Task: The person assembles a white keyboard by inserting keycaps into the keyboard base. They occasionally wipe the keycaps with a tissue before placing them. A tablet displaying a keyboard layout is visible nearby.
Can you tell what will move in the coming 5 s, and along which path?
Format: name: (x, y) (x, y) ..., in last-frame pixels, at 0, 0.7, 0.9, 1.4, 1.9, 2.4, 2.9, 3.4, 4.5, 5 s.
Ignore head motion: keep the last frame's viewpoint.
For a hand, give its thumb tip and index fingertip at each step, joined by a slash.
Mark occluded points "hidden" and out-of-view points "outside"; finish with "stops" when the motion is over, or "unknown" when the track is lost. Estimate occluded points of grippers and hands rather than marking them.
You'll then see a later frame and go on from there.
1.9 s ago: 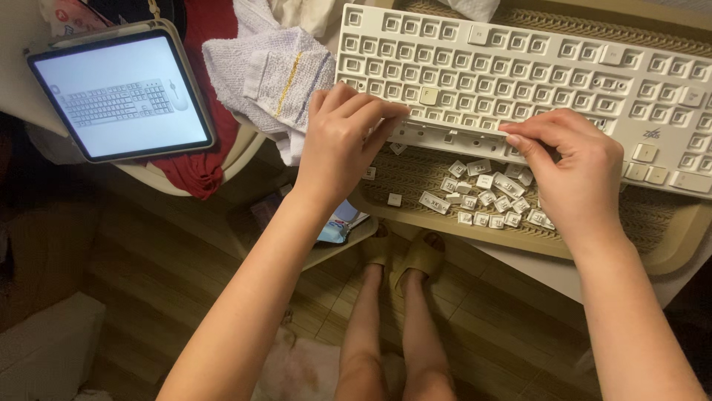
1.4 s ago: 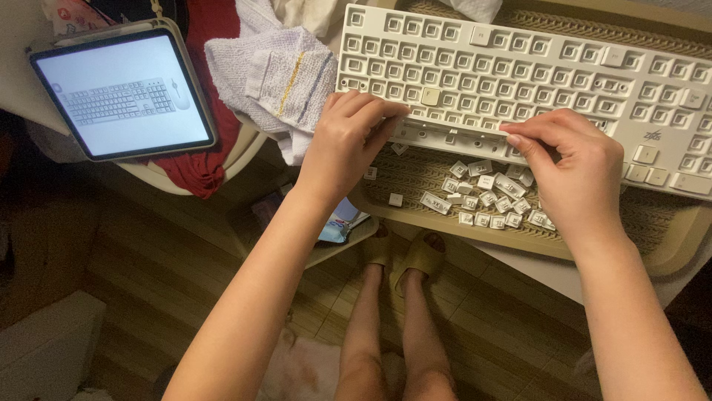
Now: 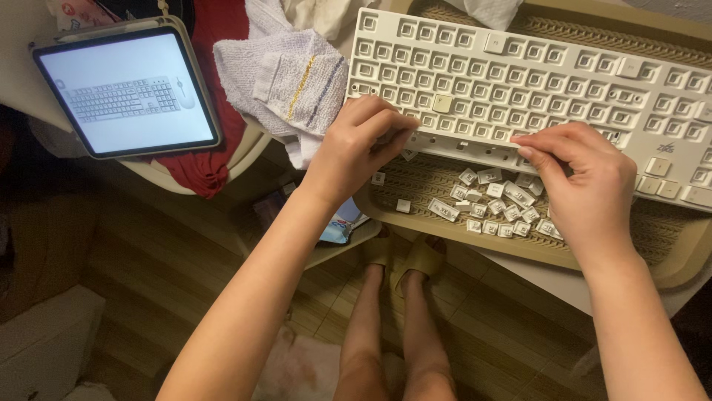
long white spacebar keycap: (465, 137) (465, 138) (464, 136) (462, 136) (463, 137) (463, 135) (445, 136) (444, 135) (441, 125) (442, 120)
left hand: (409, 132)/(408, 124) (408, 140)/(405, 129) (402, 143)/(409, 126) (406, 137)/(405, 125) (406, 137)/(408, 125) (408, 134)/(410, 121) (408, 135)/(409, 121) (408, 134)/(410, 121) (412, 129)/(409, 115) (413, 125)/(412, 110)
right hand: (526, 147)/(520, 139) (525, 147)/(518, 142) (524, 149)/(517, 144) (523, 147)/(517, 142) (521, 152)/(515, 140) (439, 159)/(478, 111) (418, 136)/(445, 114) (421, 137)/(444, 117) (422, 131)/(443, 120) (422, 127)/(445, 117)

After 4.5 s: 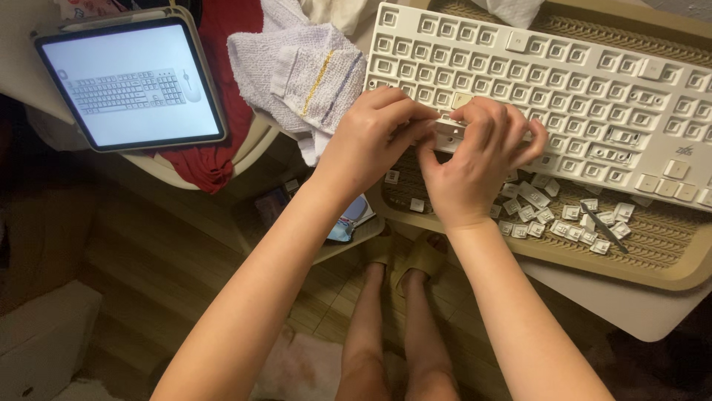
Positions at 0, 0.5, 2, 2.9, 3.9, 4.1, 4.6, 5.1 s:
long white spacebar keycap: (458, 125) (460, 121) (462, 135) (469, 148) (468, 143) (470, 144) (473, 149) (473, 149)
left hand: (429, 128)/(427, 114) (431, 124)/(430, 109) (427, 134)/(420, 123) (426, 148)/(433, 134) (425, 141)/(421, 133) (429, 139)/(415, 137) (428, 147)/(435, 133) (425, 147)/(426, 132)
right hand: (437, 131)/(461, 120) (437, 127)/(463, 118) (446, 133)/(459, 136) (496, 160)/(503, 159) (505, 155)/(510, 152) (511, 153)/(521, 158) (504, 166)/(518, 168) (502, 166)/(510, 154)

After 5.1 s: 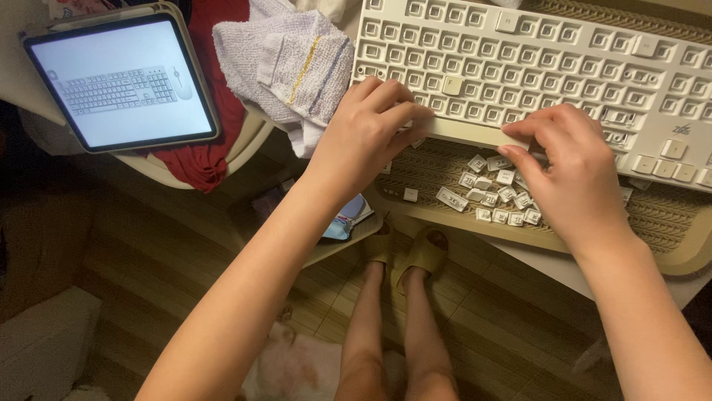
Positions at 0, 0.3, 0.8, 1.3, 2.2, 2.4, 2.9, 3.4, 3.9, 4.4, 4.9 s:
left hand: (422, 133)/(423, 117) (423, 131)/(421, 115) (421, 137)/(424, 120) (421, 135)/(422, 121) (422, 137)/(423, 123) (421, 137)/(423, 118) (421, 136)/(432, 118) (422, 150)/(457, 124) (437, 150)/(466, 127) (421, 145)/(444, 115) (410, 149)/(432, 122)
right hand: (502, 150)/(510, 137) (506, 150)/(512, 135) (508, 148)/(512, 134) (504, 151)/(509, 138) (503, 153)/(509, 141) (480, 160)/(493, 132) (487, 147)/(484, 133) (504, 160)/(480, 120) (500, 160)/(478, 127) (484, 164)/(489, 129) (497, 158)/(503, 136)

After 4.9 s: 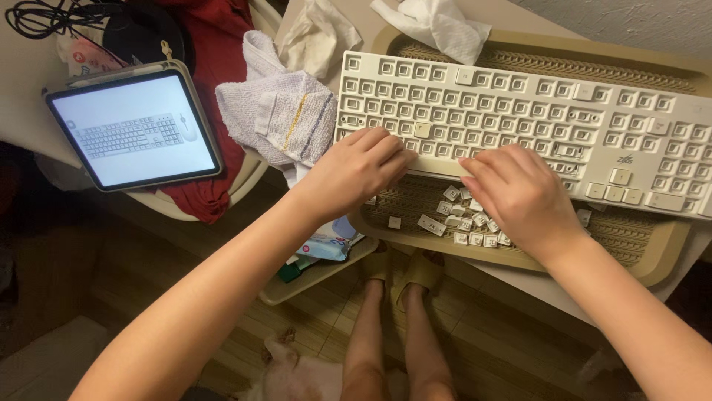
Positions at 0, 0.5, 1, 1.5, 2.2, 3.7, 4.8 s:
long white spacebar keycap: (437, 167) (437, 169) (448, 165) stops
left hand: (389, 178)/(407, 154) (398, 179)/(416, 156) (387, 177)/(423, 138) (403, 203)/(409, 151) (419, 175)/(430, 159) (423, 168)/(428, 155) (412, 153)/(412, 150)
right hand: (466, 183)/(469, 164) (460, 187)/(460, 165) (471, 185)/(479, 149) (464, 211)/(468, 160) (565, 233)/(570, 231) (491, 178)/(488, 168) (479, 171)/(483, 168)

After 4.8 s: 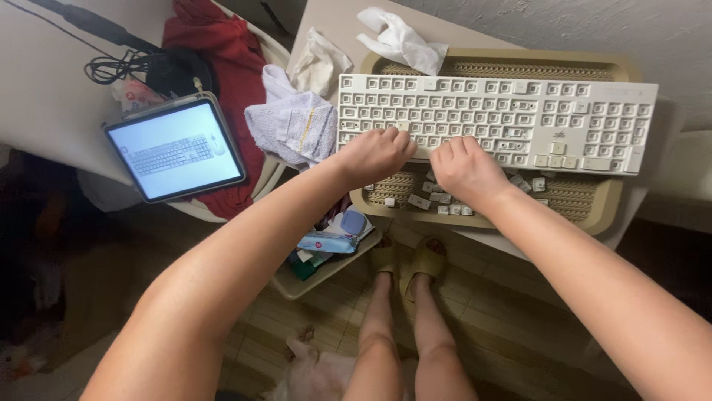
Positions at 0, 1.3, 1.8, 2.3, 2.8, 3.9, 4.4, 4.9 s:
metal tweezers: hidden hidden hidden (527, 202) hidden (422, 168) stops
right hand: (449, 161)/(451, 158) (448, 154)/(452, 152) (567, 173)/(572, 174) (517, 206)/(525, 204) (529, 198)/(534, 197) (429, 169)/(423, 174) (419, 172)/(414, 182) (422, 175)/(421, 180)

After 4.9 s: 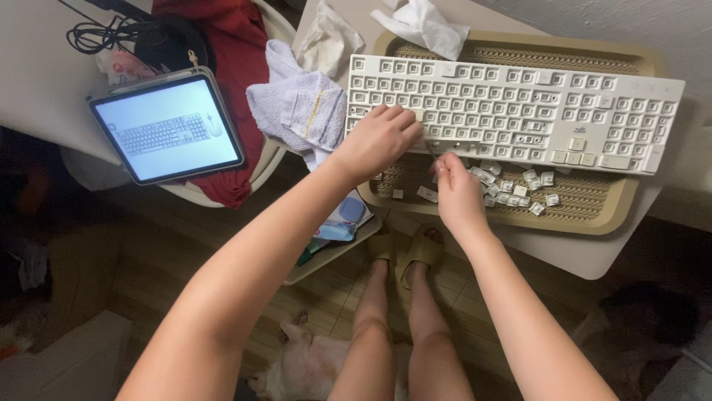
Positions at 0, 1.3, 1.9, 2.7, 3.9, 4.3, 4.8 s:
metal tweezers: (436, 158) (580, 197) stops
left hand: (407, 143)/(409, 138) (414, 144)/(415, 129) (413, 146)/(412, 135) (415, 149)/(426, 141) (403, 148)/(414, 131) (411, 149)/(417, 134) (406, 146)/(404, 136)
right hand: (438, 162)/(436, 168) (471, 149)/(477, 140) (469, 152)/(474, 142) (456, 155)/(447, 129) (462, 153)/(459, 134) (459, 149)/(460, 138) (580, 172)/(584, 165)

